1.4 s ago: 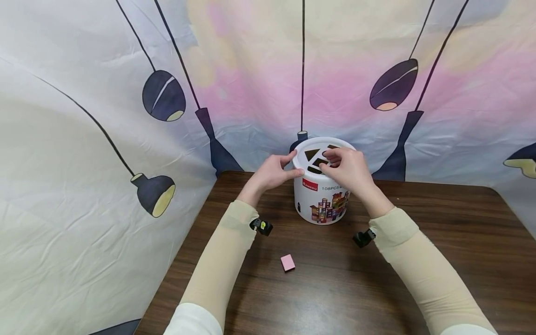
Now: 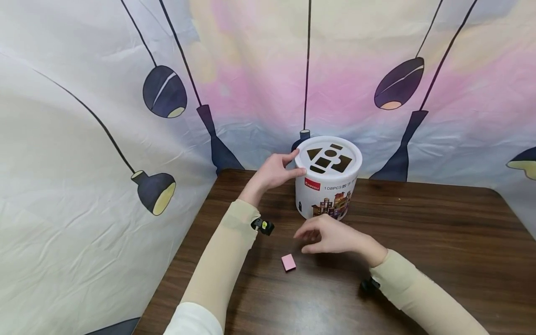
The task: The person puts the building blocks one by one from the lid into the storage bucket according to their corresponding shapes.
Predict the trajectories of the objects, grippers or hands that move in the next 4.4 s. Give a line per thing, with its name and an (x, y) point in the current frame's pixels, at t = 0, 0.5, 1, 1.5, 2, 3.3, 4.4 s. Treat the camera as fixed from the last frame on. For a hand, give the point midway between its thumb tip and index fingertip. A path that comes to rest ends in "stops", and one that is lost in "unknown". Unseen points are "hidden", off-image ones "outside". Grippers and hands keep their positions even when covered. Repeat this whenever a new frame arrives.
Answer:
small pink block: (288, 262) (288, 262) (288, 262) (290, 259) (298, 242) (316, 196) (319, 163)
right hand: (292, 246) (282, 260) (278, 266) (280, 261) (288, 244) (308, 197) (309, 163)

